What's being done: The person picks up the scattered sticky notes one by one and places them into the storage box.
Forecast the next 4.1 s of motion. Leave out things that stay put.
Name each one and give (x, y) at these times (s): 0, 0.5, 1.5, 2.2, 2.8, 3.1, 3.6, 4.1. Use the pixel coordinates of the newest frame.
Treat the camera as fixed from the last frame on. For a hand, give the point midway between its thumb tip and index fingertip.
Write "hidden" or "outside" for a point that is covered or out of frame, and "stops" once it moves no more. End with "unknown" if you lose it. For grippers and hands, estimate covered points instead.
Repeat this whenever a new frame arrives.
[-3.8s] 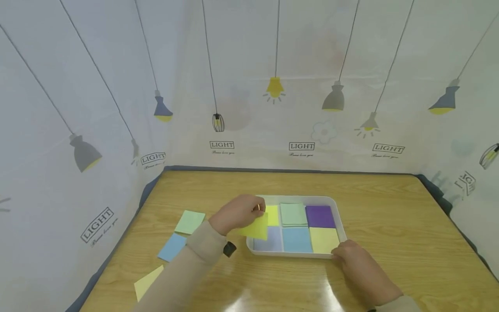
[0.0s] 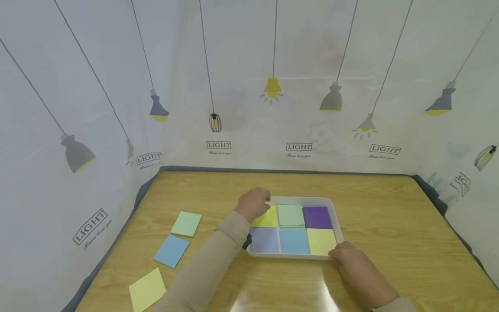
left hand: (269, 201) (261, 202) (232, 207) (203, 215) (200, 217) (199, 216) (200, 213) (200, 208)

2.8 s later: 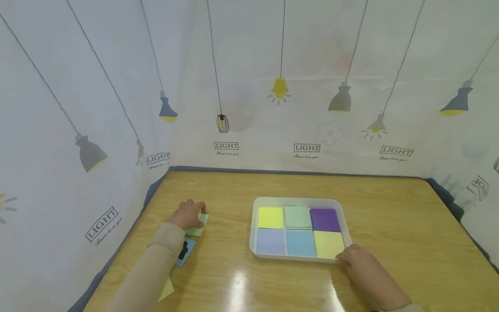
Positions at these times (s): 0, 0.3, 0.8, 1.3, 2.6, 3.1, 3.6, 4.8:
light green sticky note pad: (196, 225) (195, 226) (196, 225) (198, 223) (233, 213) (260, 213) (275, 210) (297, 215)
left hand: (207, 217) (206, 216) (207, 213) (207, 208) (238, 199) (265, 199) (281, 194) (298, 201)

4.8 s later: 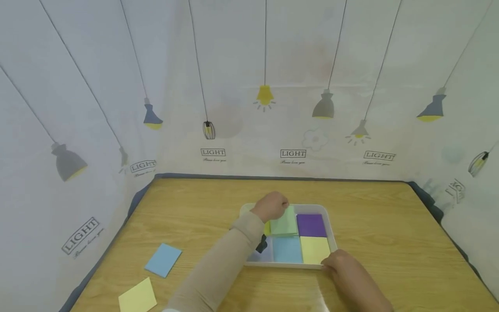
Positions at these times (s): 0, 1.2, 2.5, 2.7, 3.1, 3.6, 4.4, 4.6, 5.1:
left hand: (285, 206) (286, 203) (263, 216) (256, 219) (248, 222) (229, 228) (187, 245) (181, 249) (178, 250)

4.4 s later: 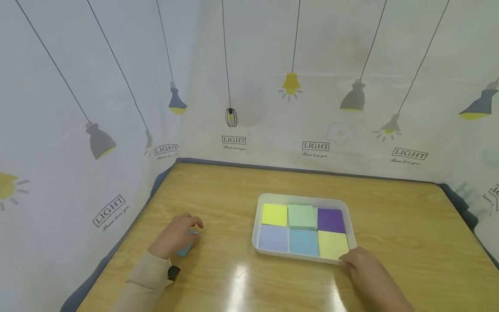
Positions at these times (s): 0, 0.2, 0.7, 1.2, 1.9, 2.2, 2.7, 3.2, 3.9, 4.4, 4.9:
blue sticky note pad: (186, 244) (185, 242) (186, 241) (185, 242) (185, 242) (193, 241) (209, 237) (217, 233) (241, 226) (273, 226) (283, 228)
left hand: (206, 230) (200, 233) (198, 234) (198, 233) (199, 226) (205, 225) (216, 219) (226, 215) (250, 211) (279, 211) (290, 215)

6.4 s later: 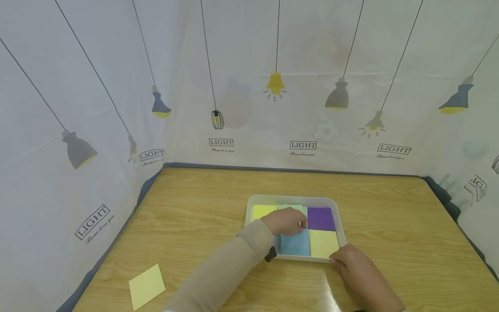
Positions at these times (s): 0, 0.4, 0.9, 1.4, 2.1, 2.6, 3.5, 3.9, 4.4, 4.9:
pale yellow sticky note pad: (147, 287) (147, 287) (147, 287) (147, 287) (147, 287) (147, 287) (147, 287) (147, 287) (147, 287) (132, 289)
left hand: (301, 227) (301, 228) (299, 227) (294, 228) (273, 234) (252, 234) (203, 240) (177, 248) (167, 258) (162, 263)

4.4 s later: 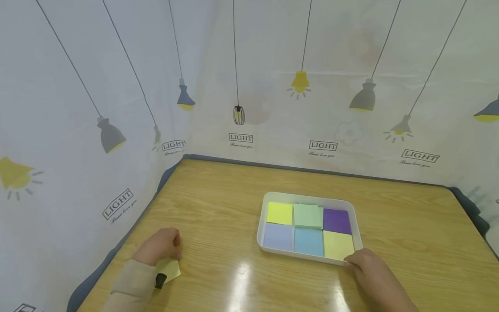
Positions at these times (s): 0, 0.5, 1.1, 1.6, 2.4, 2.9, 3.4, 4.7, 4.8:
pale yellow sticky note pad: (167, 270) (166, 269) (167, 268) (171, 267) (184, 256) (198, 246) (209, 242) (269, 223) (275, 224)
left hand: (183, 246) (179, 250) (179, 251) (182, 245) (194, 235) (207, 225) (216, 220) (270, 206) (273, 206)

